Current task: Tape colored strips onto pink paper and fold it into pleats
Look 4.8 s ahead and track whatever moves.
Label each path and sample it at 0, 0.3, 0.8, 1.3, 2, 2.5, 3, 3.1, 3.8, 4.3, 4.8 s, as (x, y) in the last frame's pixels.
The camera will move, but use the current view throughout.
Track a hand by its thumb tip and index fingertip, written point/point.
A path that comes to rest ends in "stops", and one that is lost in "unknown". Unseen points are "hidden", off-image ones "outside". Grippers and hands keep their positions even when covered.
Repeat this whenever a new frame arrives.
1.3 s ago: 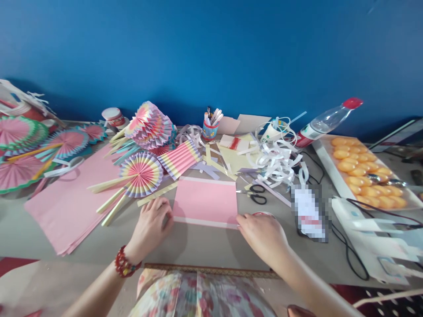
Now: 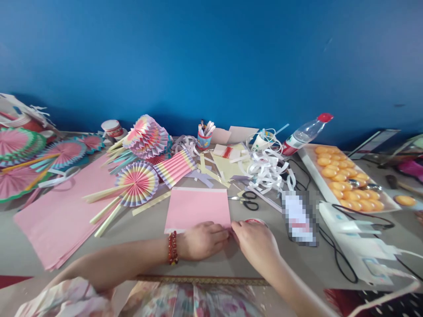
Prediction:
pink paper sheet with taped edges: (198, 209) (198, 209) (198, 209) (198, 209) (198, 209) (198, 209) (198, 209) (198, 209) (203, 188) (192, 177) (182, 190)
roll of double-sided tape: (254, 224) (254, 224) (254, 225) (255, 231) (265, 229) (264, 224) (263, 218) stops
white tape backing strip: (200, 189) (200, 189) (200, 189) (200, 189) (200, 189) (200, 189) (200, 189) (200, 189) (195, 168) (191, 153) (188, 167)
left hand: (225, 247)/(226, 243) (222, 247)/(228, 242) (222, 249)/(229, 242) (223, 269)/(232, 242) (223, 266)/(232, 241) (222, 267)/(234, 248) (194, 245)/(203, 216) (193, 249)/(202, 216) (177, 193)/(176, 200) (174, 191)/(175, 191) (191, 215)/(194, 218)
right hand: (241, 230)/(238, 233) (242, 233)/(240, 234) (242, 234)/(238, 236) (244, 239)/(239, 243) (259, 236)/(256, 230) (253, 213)/(252, 201) (226, 203)/(217, 192) (223, 200)/(215, 188) (240, 186)/(235, 172) (229, 198)/(229, 200) (211, 213)/(209, 211)

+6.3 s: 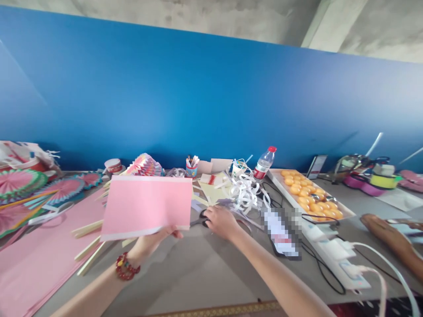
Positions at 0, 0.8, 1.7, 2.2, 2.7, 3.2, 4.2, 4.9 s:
pink paper sheet with taped edges: (149, 207) (147, 202) (142, 203) (139, 209) (138, 209) (143, 209) (147, 209) (146, 211)
black-handled scissors: (204, 216) (210, 218) (205, 225) stops
white tape backing strip: (152, 178) (144, 176) (136, 179) (129, 184) (130, 184) (134, 183) (140, 184) (137, 186)
left hand: (176, 224)/(179, 234) (177, 212)/(184, 218) (176, 213)/(180, 225) (175, 214)/(182, 223) (176, 214)/(183, 226) (175, 213)/(185, 224) (177, 216)/(188, 228) (177, 217)/(186, 234)
right hand: (205, 222)/(203, 217) (211, 222)/(212, 219) (201, 235)/(207, 230) (202, 238)/(208, 234) (202, 238)/(209, 235) (202, 238)/(209, 235) (202, 237)/(205, 230) (202, 235)/(205, 230)

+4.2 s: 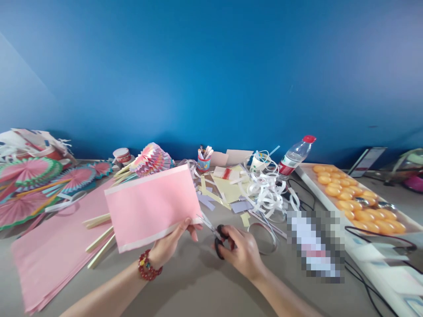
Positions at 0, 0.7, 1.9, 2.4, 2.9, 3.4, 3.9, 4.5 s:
pink paper sheet with taped edges: (153, 208) (152, 210) (149, 213) (151, 212) (167, 213) (164, 215) (169, 216) (173, 221)
black-handled scissors: (217, 235) (217, 235) (217, 235) (237, 217) (236, 217) (232, 222) (225, 221) (225, 221)
white tape backing strip: (147, 178) (144, 180) (137, 185) (141, 183) (164, 183) (161, 184) (168, 185) (172, 189)
left hand: (187, 218)/(199, 230) (187, 219)/(197, 239) (186, 218)/(196, 237) (187, 217)/(199, 231) (198, 227)/(206, 242) (197, 224)/(205, 237) (200, 228)/(206, 246) (203, 231)/(205, 254)
right hand: (216, 243)/(219, 236) (216, 241)/(219, 235) (218, 240)/(222, 242) (233, 219)/(235, 221) (229, 220)/(237, 221) (232, 224)/(237, 222) (222, 227)/(222, 231) (220, 235)/(219, 241)

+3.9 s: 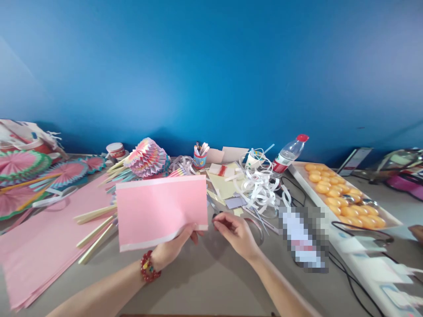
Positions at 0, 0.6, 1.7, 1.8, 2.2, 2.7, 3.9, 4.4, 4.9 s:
pink paper sheet with taped edges: (163, 211) (167, 216) (161, 214) (162, 213) (176, 213) (188, 253) (184, 264) (189, 257) (190, 257)
white tape backing strip: (162, 180) (170, 184) (160, 183) (161, 182) (180, 185) (198, 231) (181, 239) (182, 237) (178, 229)
left hand: (193, 223)/(199, 241) (197, 226)/(198, 248) (194, 222)/(202, 240) (193, 222)/(202, 239) (203, 232)/(210, 249) (201, 262)/(221, 313) (167, 284)/(184, 254) (178, 277)/(192, 246) (176, 277)/(185, 243)
right hand: (215, 221)/(215, 226) (213, 230)/(212, 235) (216, 224)/(212, 224) (214, 225)/(216, 225) (235, 210)/(237, 223) (243, 205)/(245, 218) (222, 223)/(216, 216) (228, 221)/(221, 214) (223, 230)/(214, 225)

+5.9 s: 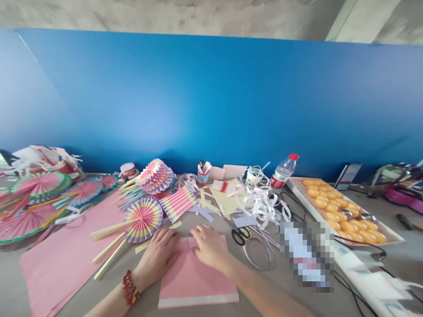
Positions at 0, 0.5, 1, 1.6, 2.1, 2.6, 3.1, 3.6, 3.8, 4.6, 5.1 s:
white tape backing strip: (187, 239) (187, 239) (184, 231) (184, 228) (211, 232) (210, 224) (207, 221) stops
left hand: (177, 249)/(183, 235) (177, 249)/(182, 235) (176, 240)/(178, 240) (178, 236)/(174, 244) (178, 236)/(176, 246) (178, 239)/(181, 244) (178, 242)/(180, 247) stops
right hand: (195, 246)/(191, 236) (196, 245)/(192, 238) (198, 241)/(189, 239) (196, 234)/(191, 235) (183, 240)/(181, 243) (183, 236)/(182, 239) (182, 237)/(182, 241) stops

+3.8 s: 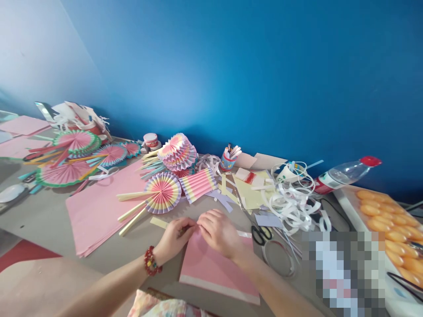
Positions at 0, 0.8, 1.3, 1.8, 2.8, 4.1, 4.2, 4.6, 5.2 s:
pink paper sheet with taped edges: (218, 264) (218, 264) (219, 265) (219, 265) (219, 266) (217, 265) (217, 264) (215, 241) (213, 258)
white tape backing strip: (244, 234) (244, 235) (245, 234) (246, 234) (245, 235) (245, 236) (246, 236) (261, 208) (287, 181)
left hand: (194, 227)/(195, 232) (195, 227)/(196, 232) (195, 229)/(197, 233) (194, 228)/(196, 232) (193, 228)/(196, 233) (195, 227)/(195, 232) (194, 226)/(194, 232) (184, 214)/(183, 218) (189, 223)/(190, 225)
right hand: (200, 225)/(199, 228) (201, 226)/(201, 230) (201, 226)/(200, 229) (200, 227)/(199, 229) (201, 227)/(201, 232) (201, 225)/(201, 230) (205, 222)/(205, 228) (289, 204)/(288, 205) (304, 173)/(310, 177)

